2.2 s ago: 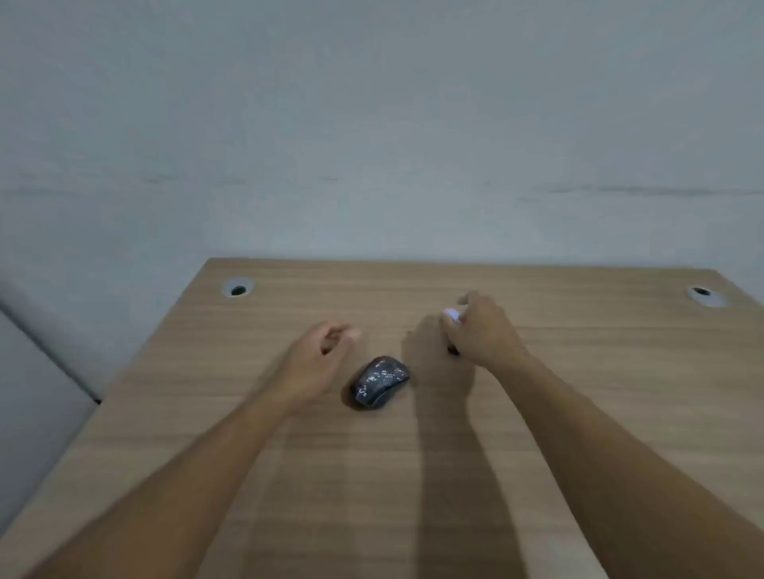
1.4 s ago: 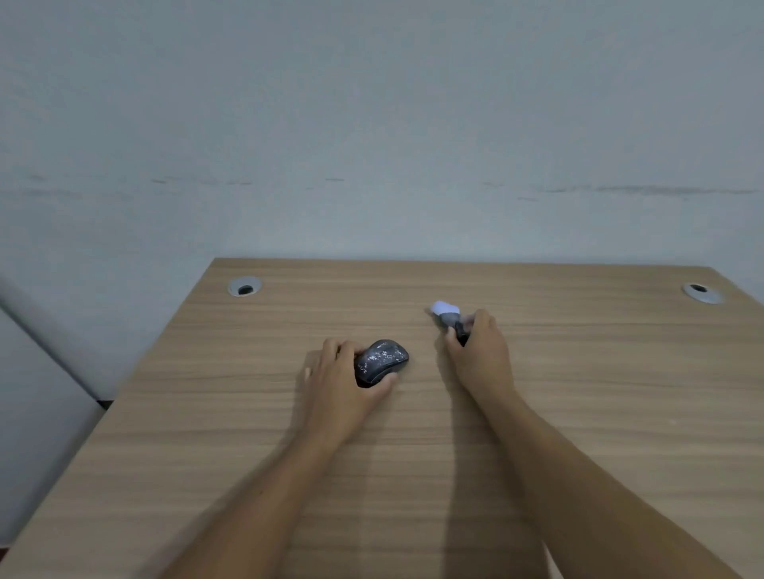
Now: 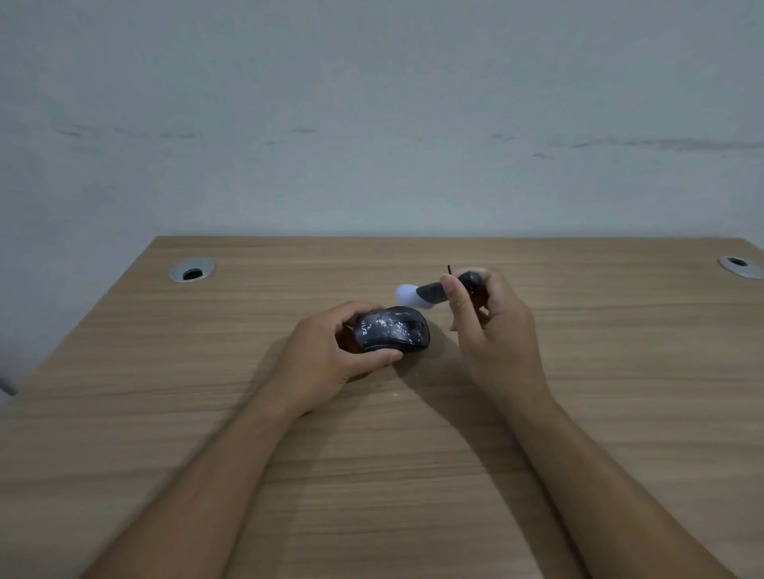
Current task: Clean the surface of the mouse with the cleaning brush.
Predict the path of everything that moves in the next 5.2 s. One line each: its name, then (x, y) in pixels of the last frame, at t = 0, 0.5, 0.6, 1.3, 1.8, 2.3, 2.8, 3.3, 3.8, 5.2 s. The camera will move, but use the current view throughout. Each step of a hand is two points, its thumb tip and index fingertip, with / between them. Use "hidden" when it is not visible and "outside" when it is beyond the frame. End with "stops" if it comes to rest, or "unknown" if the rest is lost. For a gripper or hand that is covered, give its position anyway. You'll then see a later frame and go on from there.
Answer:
black cleaning brush with white bristles: (439, 290) (453, 288) (432, 297) (446, 314) (449, 317) (447, 323) (452, 315) (450, 307) (438, 302) (406, 318)
right hand: (451, 281)/(453, 285) (467, 275)/(460, 288) (446, 280)/(441, 294) (456, 297)/(457, 309) (457, 298)/(461, 312) (454, 302)/(457, 317) (462, 294)/(465, 308) (458, 292)/(466, 294) (450, 293)/(456, 289) (421, 307)/(424, 301)

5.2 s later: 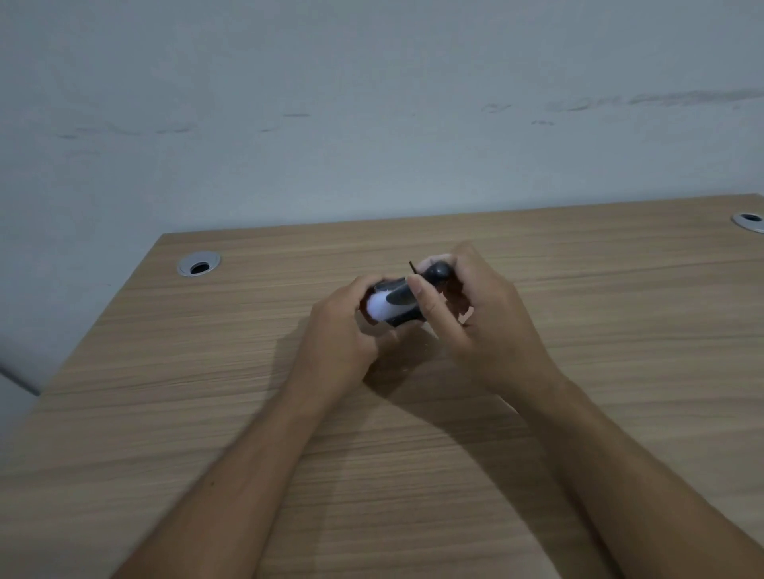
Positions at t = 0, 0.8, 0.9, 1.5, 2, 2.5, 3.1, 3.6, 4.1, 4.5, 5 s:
black wireless mouse: (394, 300) (386, 286) (388, 287) (401, 295) (397, 293) (390, 288) (402, 299) (406, 306) (402, 299) stops
black cleaning brush with white bristles: (408, 293) (445, 281) (458, 276) (466, 259) (433, 277) (442, 277) (430, 275) (422, 290) (425, 273) (419, 275) (428, 289)
left hand: (411, 328)/(398, 285) (395, 311)/(376, 272) (395, 312)/(375, 273) (406, 324)/(394, 276) (401, 318)/(390, 272) (396, 314)/(382, 272) (403, 323)/(391, 276) (417, 335)/(404, 283) (410, 325)/(387, 272) (414, 322)/(393, 275) (412, 331)/(394, 274)
right hand: (422, 281)/(424, 275) (455, 270)/(456, 270) (469, 262)/(469, 265) (484, 243)/(478, 251) (449, 265)/(447, 269) (454, 263)/(457, 269) (445, 265)/(445, 272) (433, 276)/(442, 276) (437, 265)/(445, 259) (432, 269)/(438, 264) (439, 273)/(448, 274)

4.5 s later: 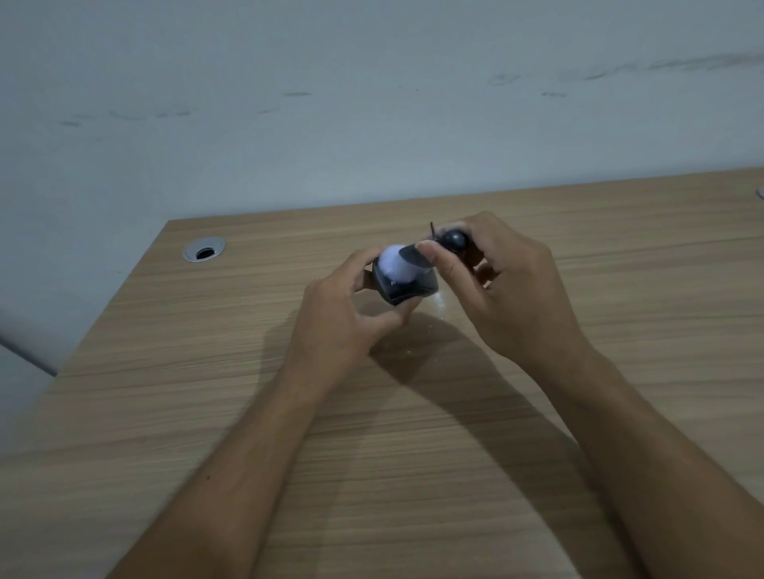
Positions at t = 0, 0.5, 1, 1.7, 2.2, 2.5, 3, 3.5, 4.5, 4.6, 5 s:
black wireless mouse: (405, 278) (403, 278) (423, 292) (403, 278) (410, 282) (401, 278) (421, 283) (405, 266) (398, 268) (386, 260) (378, 259)
black cleaning brush with white bristles: (421, 254) (430, 268) (453, 251) (458, 249) (432, 253) (457, 246) (456, 244) (438, 252) (423, 252) (417, 271) (416, 267)
left hand: (418, 303)/(396, 255) (415, 312)/(397, 254) (413, 323)/(413, 250) (404, 285)/(390, 253) (417, 306)/(403, 273) (412, 299)/(396, 264) (420, 308)/(414, 273) (398, 269)/(402, 266) (392, 266)/(401, 263) (384, 263)/(396, 261) (368, 247)/(391, 264)
right hand: (435, 247)/(441, 242) (442, 251)/(451, 253) (461, 232)/(474, 243) (471, 233)/(477, 243) (445, 240)/(453, 246) (468, 230)/(476, 239) (469, 230)/(474, 242) (456, 233)/(458, 244) (438, 246)/(438, 245) (429, 257)/(436, 261) (433, 255)/(435, 258)

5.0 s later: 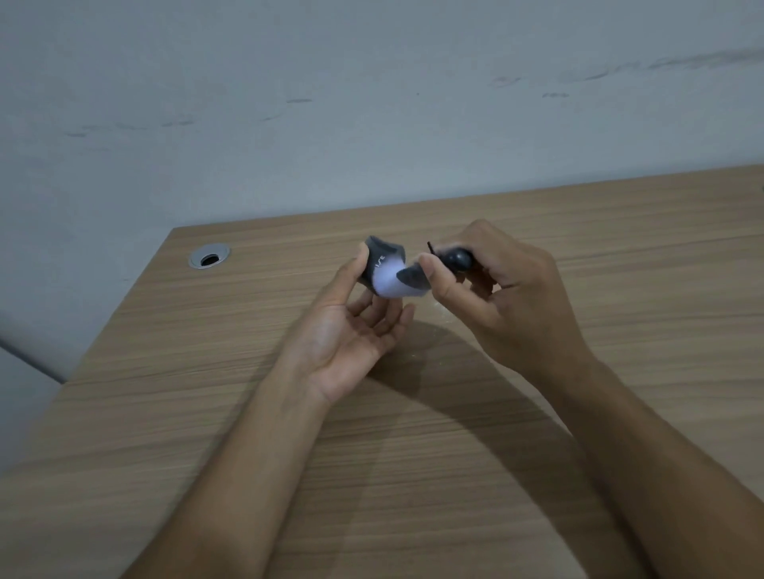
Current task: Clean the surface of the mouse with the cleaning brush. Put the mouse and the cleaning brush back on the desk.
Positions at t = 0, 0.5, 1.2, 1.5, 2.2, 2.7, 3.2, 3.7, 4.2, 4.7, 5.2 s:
black wireless mouse: (382, 264) (385, 265) (387, 270) (396, 275) (405, 297) (401, 290) (388, 294) (365, 274) (383, 278) (405, 278) (427, 290)
black cleaning brush with white bristles: (420, 271) (440, 251) (448, 252) (449, 253) (456, 262) (440, 263) (431, 282) (453, 260) (425, 261) (458, 254) (464, 260)
left hand: (371, 251)/(395, 268) (377, 254)/(393, 266) (414, 289)/(383, 278) (416, 299)/(390, 282) (414, 311)/(411, 289) (387, 281)/(373, 276) (375, 276)/(372, 273) (358, 285)/(352, 266) (395, 293)/(368, 263) (401, 293)/(381, 280) (406, 305)/(396, 296)
right hand: (437, 259)/(439, 262) (450, 245)/(453, 248) (456, 242)/(463, 245) (461, 240)/(465, 248) (465, 242)/(472, 252) (450, 253)/(455, 258) (438, 264)/(447, 275) (469, 249)/(465, 255) (442, 248)/(446, 253) (469, 237)/(474, 254) (475, 238)/(481, 258)

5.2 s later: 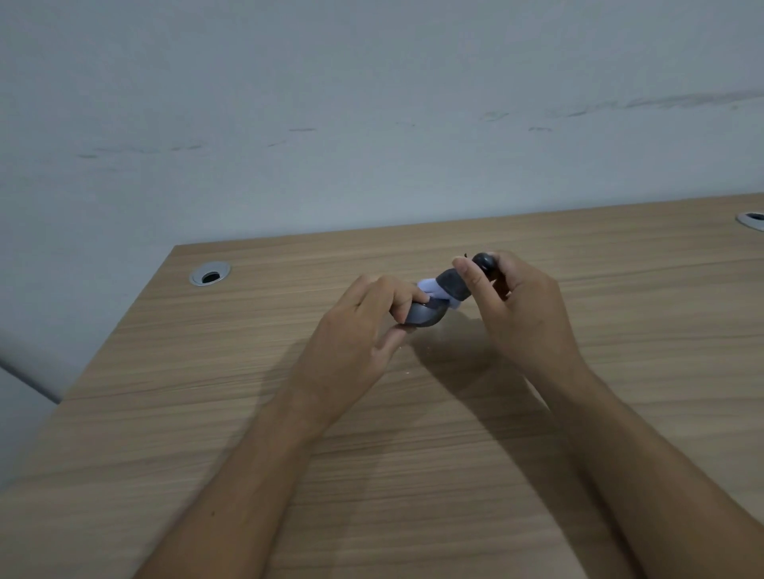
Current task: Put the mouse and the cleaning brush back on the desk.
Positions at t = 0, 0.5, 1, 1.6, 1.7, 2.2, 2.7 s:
black wireless mouse: (421, 309) (361, 291) (349, 311) (350, 317) stops
black cleaning brush with white bristles: (456, 281) (437, 287) (412, 310) (401, 318) (400, 318) (367, 301) (378, 285)
left hand: (401, 323)/(392, 314) (370, 302)/(333, 277) (345, 296)/(329, 292) (371, 330)/(329, 322) (373, 330)/(327, 325) (382, 331)/(346, 322) (380, 334)/(336, 326)
right hand: (466, 261)/(472, 279) (445, 277)/(446, 283) (414, 327)/(407, 302) (398, 347)/(394, 316) (399, 346)/(394, 316) (377, 287)/(387, 292) (381, 279)/(389, 281)

